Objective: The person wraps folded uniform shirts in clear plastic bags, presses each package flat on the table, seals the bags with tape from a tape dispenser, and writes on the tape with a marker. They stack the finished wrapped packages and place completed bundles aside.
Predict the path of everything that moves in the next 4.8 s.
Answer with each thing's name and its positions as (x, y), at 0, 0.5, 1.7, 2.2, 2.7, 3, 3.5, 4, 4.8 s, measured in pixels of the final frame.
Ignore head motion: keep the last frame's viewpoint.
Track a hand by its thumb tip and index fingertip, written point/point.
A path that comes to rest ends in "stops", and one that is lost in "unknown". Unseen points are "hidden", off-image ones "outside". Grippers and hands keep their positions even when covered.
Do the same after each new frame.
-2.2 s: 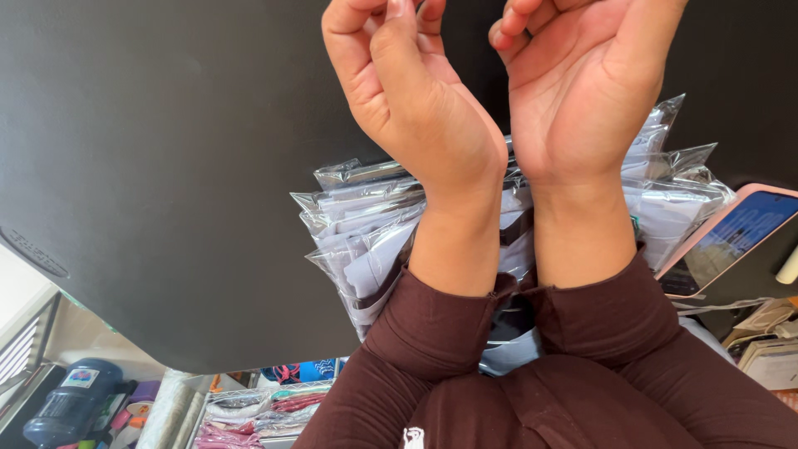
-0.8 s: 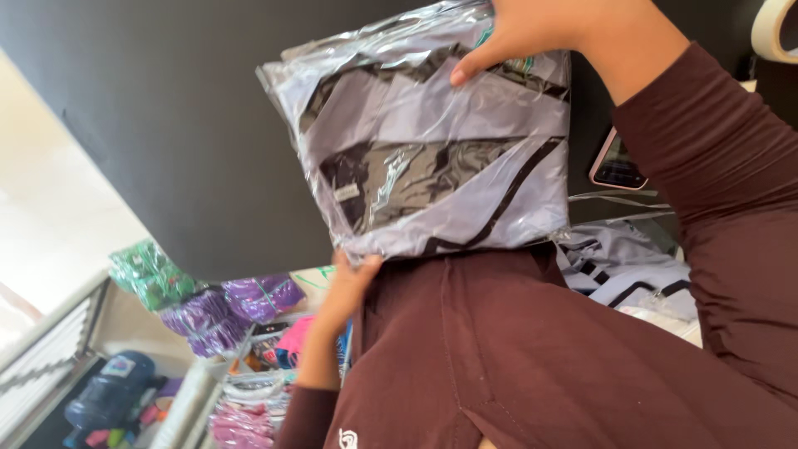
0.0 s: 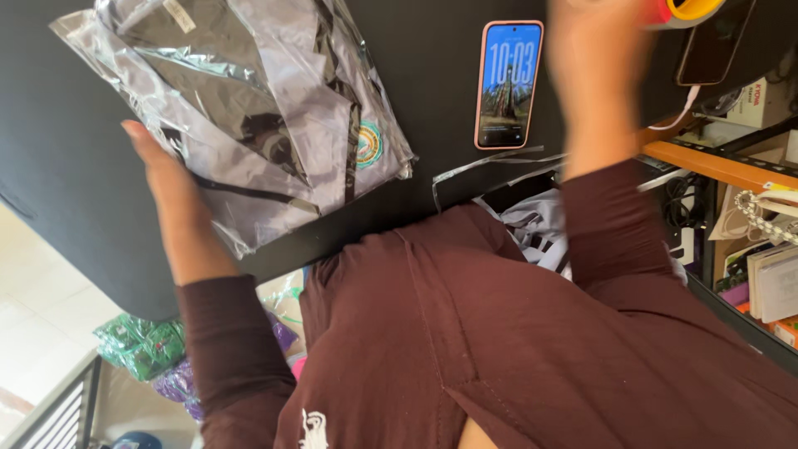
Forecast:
stack of plastic-wrapped gray shirts: (249, 106) (287, 114) (206, 153) (206, 153) (206, 153) (206, 153) (240, 88) (254, 98) (189, 167)
red and yellow tape dispenser: (680, 10) outside (416, 163) (440, 52) (433, 17) stops
clear tape strip: hidden hidden hidden (365, 280) (118, 194) (156, 149) (182, 152) hidden hidden
left hand: (135, 132)/(159, 119) (187, 125)/(204, 127) (198, 150)/(223, 131) (351, 273)/(356, 255) (17, 188)/(35, 161) (99, 149)/(112, 135) (123, 154)/(141, 141) (265, 143)/(264, 132) (167, 241)/(196, 216)
right hand: outside outside (413, 183)/(432, 155) (431, 25)/(462, 21) (188, 188)/(177, 179) (176, 138)/(174, 117) (146, 123)/(179, 91) (115, 146)/(168, 124) (434, 54)/(474, 64)

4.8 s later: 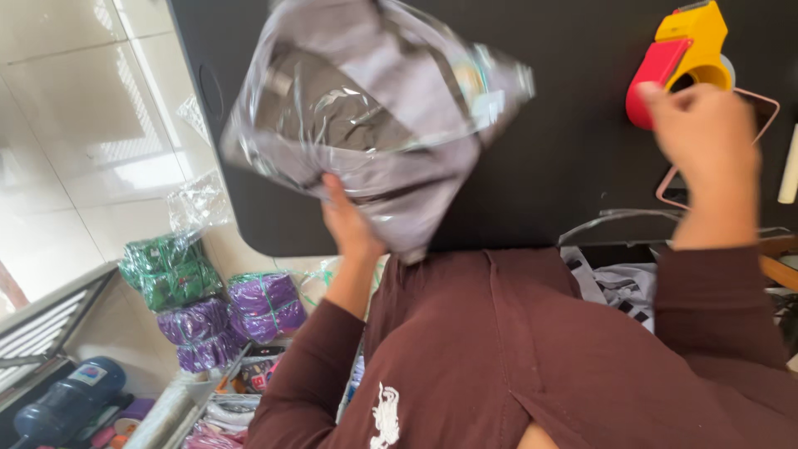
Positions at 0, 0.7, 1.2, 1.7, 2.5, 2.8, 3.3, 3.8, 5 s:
stack of plastic-wrapped gray shirts: (368, 118) (420, 128) (420, 128) (420, 128) (420, 128) (420, 128) (446, 113) (434, 129) (403, 137)
red and yellow tape dispenser: (680, 65) (605, 173) (603, 179) (636, 156) (608, 107) (608, 107) (608, 107) (608, 107) (642, 168)
clear tape strip: hidden hidden hidden (575, 140) (295, 110) (318, 96) (323, 99) hidden hidden
left hand: (327, 178)/(346, 165) (532, 128)/(563, 131) (540, 140)/(563, 141) (553, 175)/(552, 168) (228, 56)/(247, 67) (262, 56)/(276, 62) (276, 66)/(288, 71) (392, 125)/(396, 122) (493, 164)/(523, 164)
right hand: (649, 94)/(677, 115) (646, 179)/(644, 189) (633, 187)/(645, 200) (659, 162)/(684, 182) (366, 139)/(362, 132) (370, 116)/(379, 90) (325, 62)/(362, 57) (335, 110)/(365, 121) (684, 181)/(661, 174)

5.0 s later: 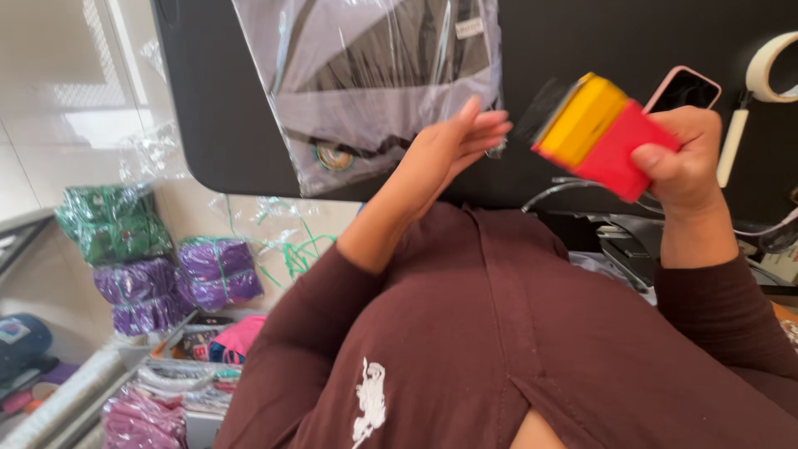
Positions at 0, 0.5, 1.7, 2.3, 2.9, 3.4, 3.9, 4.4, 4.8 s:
stack of plastic-wrapped gray shirts: (374, 75) (374, 75) (374, 75) (353, 50) (340, 56) (345, 77) (365, 57) stops
red and yellow tape dispenser: (605, 135) (583, 168) (497, 33) (497, 33) (497, 33) (497, 33) (591, 33) (577, 141) (559, 154)
clear tape strip: hidden hidden (258, 105) (284, 108) (321, 100) hidden hidden hidden hidden
left hand: (463, 115)/(493, 125) (498, 104)/(515, 110) (190, 107)/(207, 99) (236, 102)/(247, 104) (295, 92)/(303, 85) (316, 80)/(308, 78) (468, 184)/(485, 187) (494, 79)/(522, 106) (486, 85)/(500, 82)
right hand: (642, 148)/(622, 145) (613, 183)/(606, 170) (303, 76)/(301, 71) (255, 69)/(286, 50) (269, 60)/(308, 55) outside/(357, 1) (550, 53)/(581, 63) (611, 142)/(604, 158) (580, 165)/(589, 166)

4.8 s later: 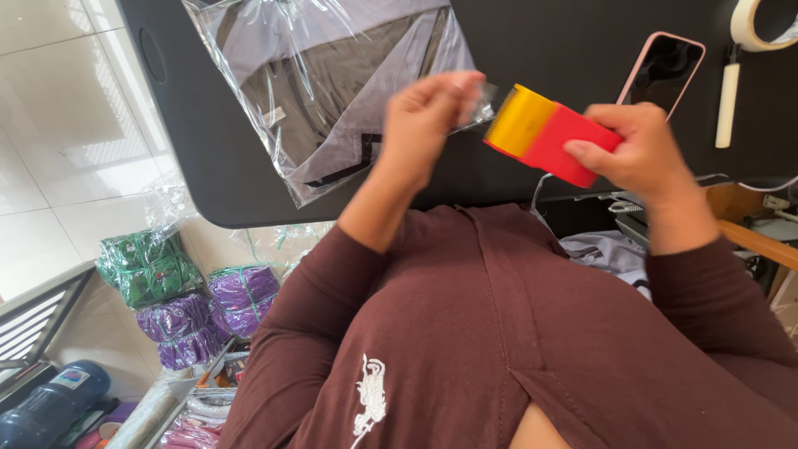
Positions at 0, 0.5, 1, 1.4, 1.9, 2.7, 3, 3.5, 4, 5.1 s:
stack of plastic-wrapped gray shirts: (337, 75) (337, 75) (337, 75) (337, 75) (311, 54) (293, 75) (310, 79) (316, 79) (340, 63) (322, 130)
red and yellow tape dispenser: (551, 135) (600, 23) (575, 18) stops
cream masking tape roll: (766, 21) (766, 21) (766, 21) (766, 21) (766, 21) (766, 21) (766, 21) hidden hidden (491, 104)
cream marker pen: (727, 100) (727, 100) (727, 100) (727, 100) (727, 100) (727, 100) (727, 100) (727, 100) (727, 100) (671, 119)
black marker cap: (733, 54) (733, 54) (733, 54) (733, 54) (733, 54) (733, 54) (733, 54) (733, 54) (733, 54) (571, 120)
clear tape strip: hidden (564, 141) (317, 123) (254, 125) (272, 131) (311, 114) hidden hidden hidden hidden
left hand: (460, 78)/(476, 73) (561, 219)/(576, 204) (255, 97)/(273, 86) (198, 140)/(210, 132) (223, 136)/(236, 136) (287, 101)/(296, 99) (272, 102)/(270, 82) (262, 123)/(222, 124) (346, 98)/(331, 71) (488, 152)/(499, 132)
right hand: (575, 143)/(586, 143) (612, 6)/(633, 11) (360, 137)/(348, 124) (283, 97)/(283, 76) (242, 99)/(264, 77) (239, 92)/(274, 72) (205, 142)/(221, 121) outside unknown

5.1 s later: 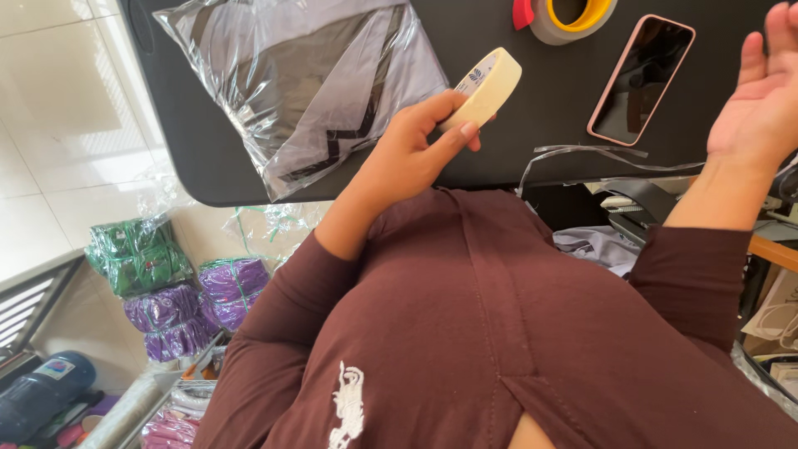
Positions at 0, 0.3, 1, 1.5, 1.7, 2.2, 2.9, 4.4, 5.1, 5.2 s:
cream masking tape roll: (484, 91) (465, 87) (459, 128) (447, 142) (443, 138) (446, 136) (463, 146) stops
cream marker pen: (662, 101) (641, 108) (635, 85) (596, 119) (579, 183) (571, 219) (586, 205) (627, 192) (631, 185) (632, 180)
black marker cap: (561, 102) (515, 119) (452, 163) (374, 97) (373, 96) (376, 96) (392, 96) (379, 92) (378, 85) (380, 82)
left hand: (475, 126)/(487, 107) (466, 120)/(469, 82) (435, 159)/(440, 168) (377, 99)/(396, 102) (379, 102)/(395, 101) (386, 98)/(400, 104) (397, 98)/(411, 100) (380, 100)/(402, 107) (370, 97)/(394, 102) (369, 98)/(394, 102)
right hand: (788, 49)/(787, 26) (671, 77)/(635, 103) (559, 124)/(587, 82) (580, 168)/(561, 96) (516, 174)/(537, 144) (494, 180)/(518, 178) (516, 161)/(544, 159) (533, 159)/(553, 149) (536, 150)/(556, 141) (537, 147)/(559, 138)

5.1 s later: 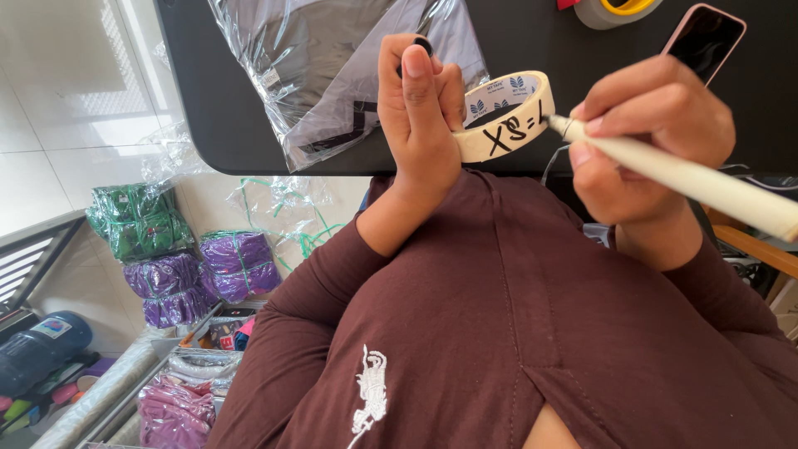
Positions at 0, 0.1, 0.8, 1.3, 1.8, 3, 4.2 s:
cream masking tape roll: (505, 116) (507, 116) (520, 147) (517, 180) (506, 133) (419, 98) outside
cream marker pen: (676, 175) (678, 170) (666, 115) (664, 119) hidden hidden (695, 66)
black marker cap: (418, 51) (421, 49) (505, 99) (530, 82) hidden hidden hidden
left hand: (411, 62)/(432, 71) (411, 63)/(433, 71) (486, 89)/(496, 103) (512, 51)/(523, 109) (451, 20)/(496, 59) (376, 85)/(384, 71) (341, 40)/outside
right hand: (580, 132)/(603, 123) (582, 129)/(607, 120) (660, 77)/(638, 62) (624, 89)/(598, 95) unknown

